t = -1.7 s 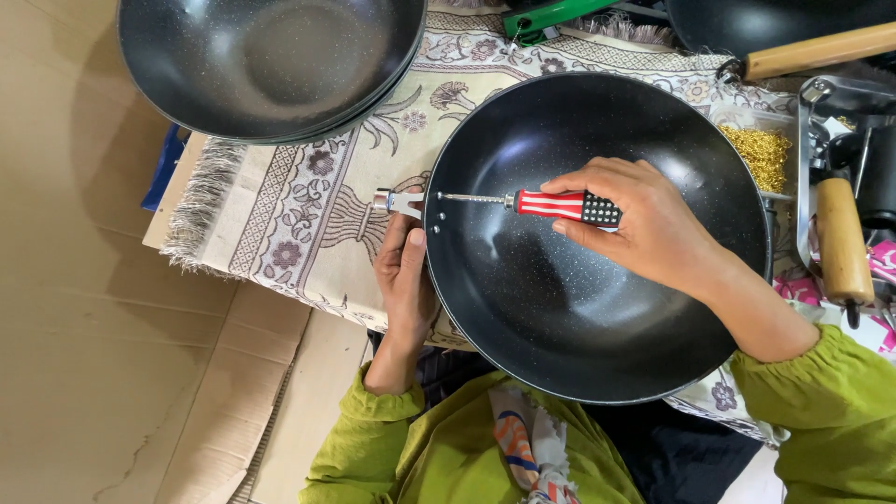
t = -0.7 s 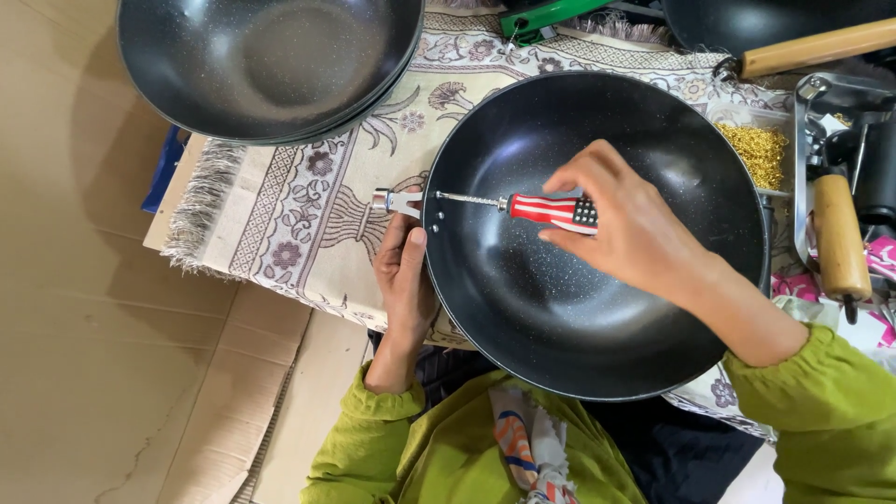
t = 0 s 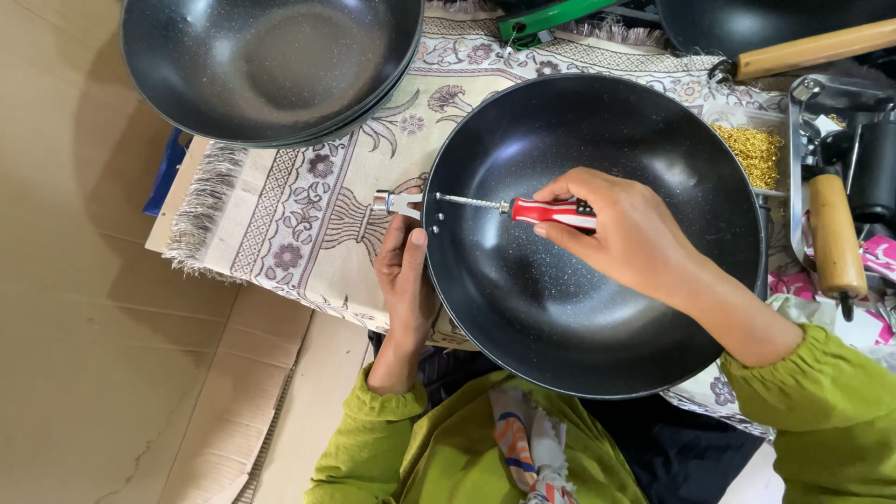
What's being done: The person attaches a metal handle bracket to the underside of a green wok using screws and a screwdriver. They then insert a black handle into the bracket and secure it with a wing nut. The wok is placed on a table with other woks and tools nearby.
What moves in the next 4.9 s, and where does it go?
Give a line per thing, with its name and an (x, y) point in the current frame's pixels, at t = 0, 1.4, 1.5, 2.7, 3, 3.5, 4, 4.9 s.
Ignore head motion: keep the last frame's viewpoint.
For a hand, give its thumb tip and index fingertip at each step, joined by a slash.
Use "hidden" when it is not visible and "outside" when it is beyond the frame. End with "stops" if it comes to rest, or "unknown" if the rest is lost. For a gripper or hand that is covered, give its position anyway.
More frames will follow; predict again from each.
flag-patterned screwdriver: (542, 211) (536, 219) (537, 219) (538, 218) (541, 219) (549, 229) (541, 234) (538, 229)
right hand: (542, 228)/(542, 201) (547, 233)/(546, 209) (543, 233)/(546, 209) (544, 229)/(548, 208) (548, 231)/(546, 210) (556, 240)/(550, 218) (546, 243)/(540, 221) (541, 251)/(546, 214)

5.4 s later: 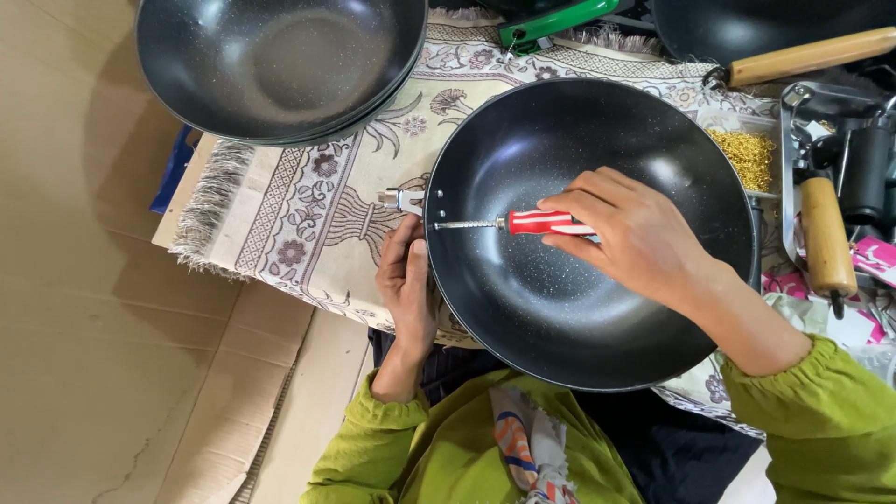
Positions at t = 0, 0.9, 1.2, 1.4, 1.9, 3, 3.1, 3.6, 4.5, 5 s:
green wok with black interior and metal bracket: (591, 232) (589, 236) (591, 235) (589, 235) (590, 235) (589, 234) (589, 234) (571, 231) (602, 226) (572, 219)
flag-patterned screwdriver: (536, 223) (535, 225) (537, 224) (535, 229) (535, 229) (873, 195) (888, 197) (853, 170) (820, 166) (810, 175)
left hand: (419, 240)/(412, 212) (420, 242)/(413, 214) (420, 241)/(415, 213) (422, 242)/(415, 213) (420, 240)/(414, 213) (443, 297)/(438, 276) (488, 337)/(485, 321) (628, 369)/(680, 354) (716, 359)/(737, 321) (402, 242)/(434, 214)
right hand: (547, 232)/(546, 206) (538, 234)/(545, 210) (538, 237)/(540, 211) (546, 250)/(548, 212) (540, 245)/(544, 220) (886, 222)/(882, 183) outside (860, 194)/(846, 172) (773, 200)/(800, 167) (741, 282)/(764, 237)

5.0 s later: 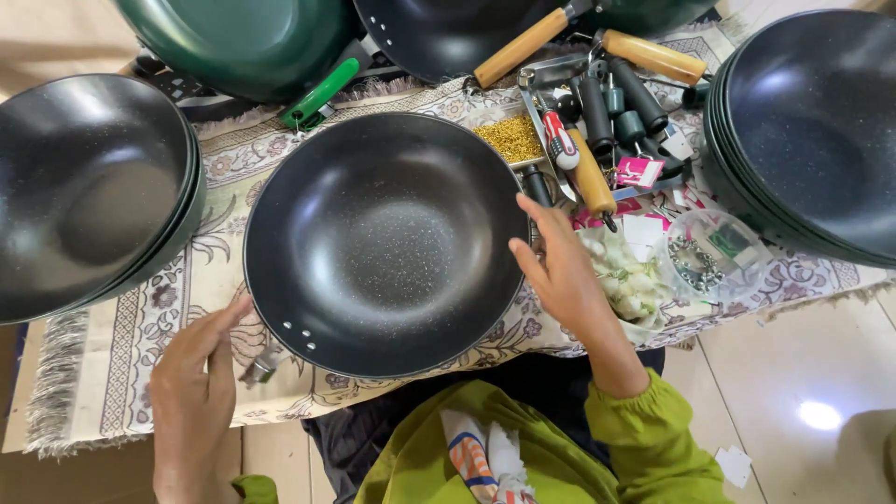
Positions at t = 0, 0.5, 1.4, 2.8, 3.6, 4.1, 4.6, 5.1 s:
green wok with black interior and metal bracket: (386, 245) (362, 241) (324, 210) stops
black tubular handle: (538, 193) (531, 185) (529, 210) (542, 333) (547, 314) (531, 320) (525, 323) (519, 321)
left hand: (222, 336)/(241, 299) (310, 373)/(345, 358) (417, 289)/(416, 283) (445, 295)/(454, 267) (455, 287)/(461, 260) stops
right hand: (515, 239)/(523, 196) (524, 193)/(526, 165) (537, 240)/(538, 203) (555, 348)/(537, 315) (539, 333)/(557, 303) (528, 331)/(534, 310) (521, 344)/(533, 321) (510, 341)/(522, 317)

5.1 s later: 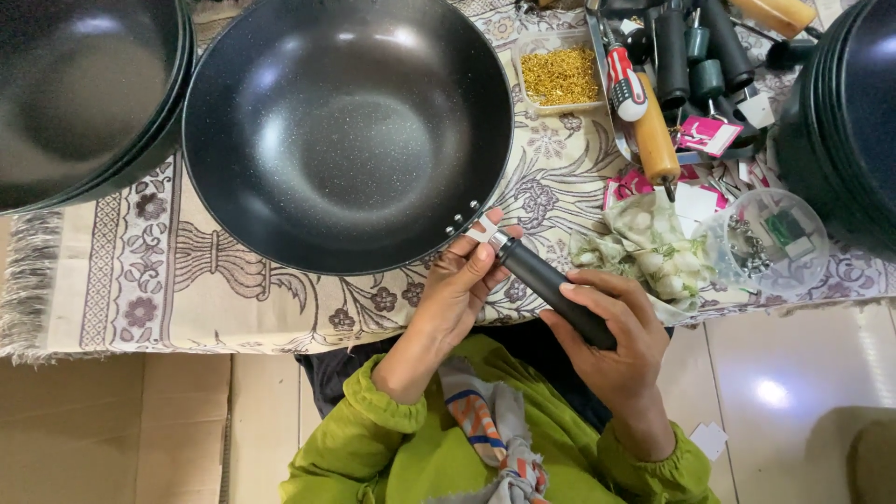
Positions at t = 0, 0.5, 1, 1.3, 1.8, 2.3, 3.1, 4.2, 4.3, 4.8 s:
black tubular handle: (557, 293) (552, 292) (549, 291) (557, 287) (572, 281) (588, 277) (571, 273) stops
green end cap with long eye bolt: (706, 80) (706, 80) (706, 80) (706, 80) (706, 80) (706, 80) (706, 80) (706, 80) (702, 66) (707, 62)
left hand: (490, 249)/(501, 215) (440, 216)/(494, 213) (452, 226)/(496, 205) (456, 227)/(501, 202) (522, 253)/(537, 233) (518, 248)/(535, 230) (552, 292)/(566, 269) (557, 298)/(573, 275) stops
right hand: (547, 313)/(568, 291) (547, 312)/(566, 288) (539, 298)/(556, 279) (542, 291)/(560, 278) (546, 301)/(572, 258) (594, 327)/(621, 289) (668, 276)/(667, 248) (711, 65)/(718, 63) (691, 78)/(721, 61) (689, 103)/(715, 46)

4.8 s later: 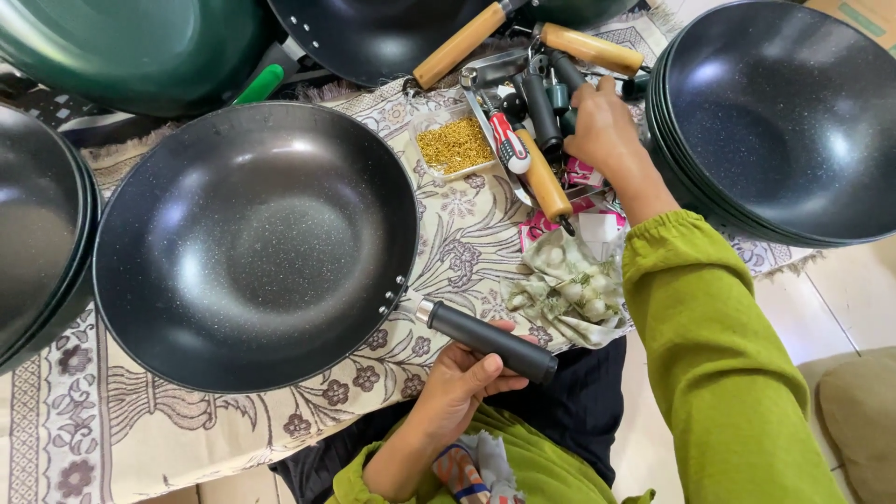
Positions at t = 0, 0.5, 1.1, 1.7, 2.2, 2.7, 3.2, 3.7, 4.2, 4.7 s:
black tubular handle: (493, 343) (492, 347) (517, 371) (517, 371) (517, 371) (517, 371) (517, 371) (517, 371) (517, 371) (496, 360)
green end cap with long eye bolt: (568, 122) (596, 87) (631, 97) (527, 396) (462, 421) (460, 427) (508, 440) (607, 460) (737, 442) (661, 424)
left hand: (501, 358)/(513, 327) (502, 363)/(512, 327) (506, 421)/(500, 357) (418, 371)/(420, 263) (331, 356)/(358, 330) (329, 368)/(358, 350) (377, 379)/(408, 356) (400, 373)/(428, 354) (445, 367)/(454, 333) (456, 347)/(459, 320)
right hand: (572, 149)/(577, 100) (590, 105)/(608, 74) (626, 99)/(608, 69) (520, 338)/(483, 290) (480, 359)/(426, 335) (467, 412)/(452, 355) (495, 423)/(487, 398) (610, 430)/(601, 398) (740, 454)/(734, 417) (653, 426)/(646, 396)

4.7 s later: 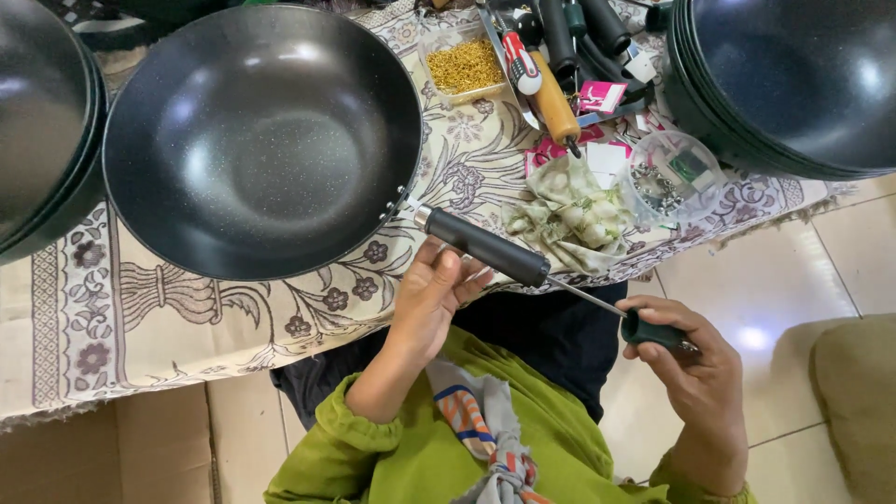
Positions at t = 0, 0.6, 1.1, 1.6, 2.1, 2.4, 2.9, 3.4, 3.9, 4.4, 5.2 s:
green end cap with long eye bolt: (650, 330) (620, 319) (579, 307) (578, 305) (574, 299) (583, 307) (574, 294) (563, 290) stops
left hand: (452, 258)/(457, 238) (428, 236)/(448, 204) (412, 228)/(440, 200) (413, 227)/(436, 200) (415, 228)/(438, 200) (414, 227)/(437, 199) (413, 228)/(438, 201) (480, 257)/(474, 212) (555, 297)/(543, 244) (549, 293)/(535, 243) (534, 291)/(519, 237)
right hand: (642, 346)/(639, 318) (610, 333)/(609, 304) (565, 315)/(568, 283) (565, 310)/(570, 281) (559, 305)/(566, 276) (571, 313)/(577, 284) (556, 296)/(567, 271) (542, 295)/(569, 269) (542, 297)/(575, 262) (609, 305)/(608, 293) (580, 318)/(603, 292)

